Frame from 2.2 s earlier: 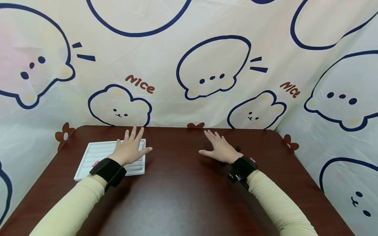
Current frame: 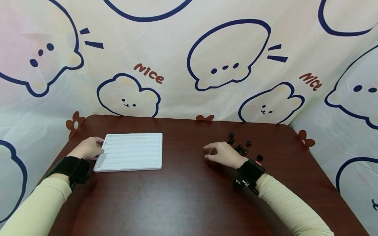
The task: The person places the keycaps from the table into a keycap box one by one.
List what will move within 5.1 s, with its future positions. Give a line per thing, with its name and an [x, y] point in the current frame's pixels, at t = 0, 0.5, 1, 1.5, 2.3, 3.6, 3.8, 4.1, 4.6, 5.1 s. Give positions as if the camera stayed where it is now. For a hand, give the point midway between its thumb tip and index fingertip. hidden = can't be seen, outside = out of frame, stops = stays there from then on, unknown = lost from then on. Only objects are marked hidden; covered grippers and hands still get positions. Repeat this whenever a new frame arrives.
white ridged keycap tray: [131, 151] [141, 155] [153, 159] [157, 159] [167, 164] [186, 175] [188, 176] stops
left hand: [109, 148] [119, 150] [131, 153] [134, 155] [144, 159] [162, 171] [163, 172] [164, 174] [164, 172] [165, 164]
right hand: [211, 152] [205, 156] [194, 155] [193, 154] [202, 160] [223, 173] [224, 174] stops

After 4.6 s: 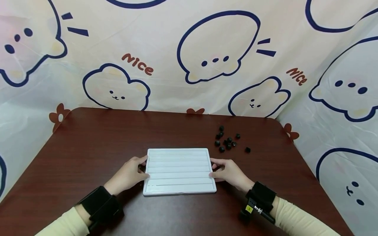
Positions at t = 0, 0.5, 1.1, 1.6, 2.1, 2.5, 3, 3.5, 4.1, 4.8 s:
black keycap: [217, 144] [217, 144] [217, 144] [217, 144] [217, 139] [217, 139] [217, 140] [218, 141] [215, 141] [207, 142]
left hand: [155, 166] [155, 157] stops
right hand: [215, 167] [216, 167] [220, 154] [223, 141] [223, 139] [222, 140] [221, 143] [222, 143] [220, 142] [212, 143]

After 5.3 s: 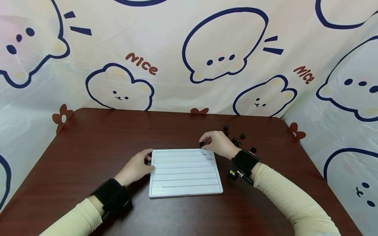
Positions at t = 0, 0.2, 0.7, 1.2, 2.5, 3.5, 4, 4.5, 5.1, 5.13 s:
black keycap: [202, 144] [198, 145] [185, 149] [175, 152] [162, 154] [157, 154] stops
right hand: [208, 146] [203, 147] [190, 151] [181, 155] [167, 155] [162, 155] [161, 155] [161, 154] [163, 153] [164, 152]

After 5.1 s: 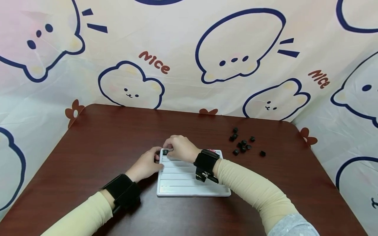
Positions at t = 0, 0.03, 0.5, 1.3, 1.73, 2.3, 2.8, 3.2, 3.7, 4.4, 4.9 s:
right hand: [172, 152] [172, 152] [182, 147] [221, 149] [238, 147] [242, 150] stops

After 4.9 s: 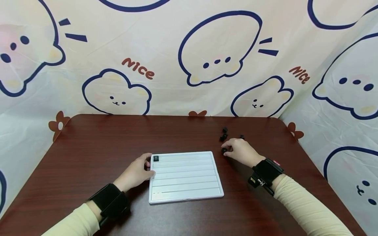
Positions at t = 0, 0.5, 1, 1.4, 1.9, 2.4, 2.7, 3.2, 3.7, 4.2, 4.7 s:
black keycap: [224, 150] [222, 150] [219, 150] [218, 151] [211, 151] [207, 152] [206, 153] [203, 154] [199, 155] [195, 155] [192, 156]
right hand: [230, 151] [228, 151] [225, 151] [223, 152] [217, 153] [213, 154] [212, 155] [209, 155] [205, 156] [200, 157] [198, 157]

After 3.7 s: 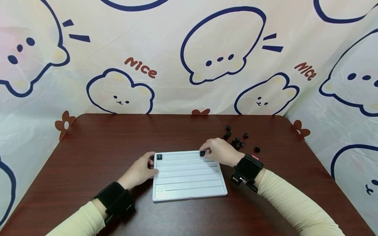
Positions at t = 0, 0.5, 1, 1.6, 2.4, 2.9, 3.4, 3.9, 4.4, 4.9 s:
black keycap: [202, 153] [198, 153] [195, 154] [191, 154] [186, 155] [184, 155] [179, 155] [176, 155] [172, 155] [168, 155]
right hand: [209, 155] [204, 155] [201, 156] [197, 156] [192, 157] [190, 156] [185, 156] [182, 156] [178, 156] [174, 156]

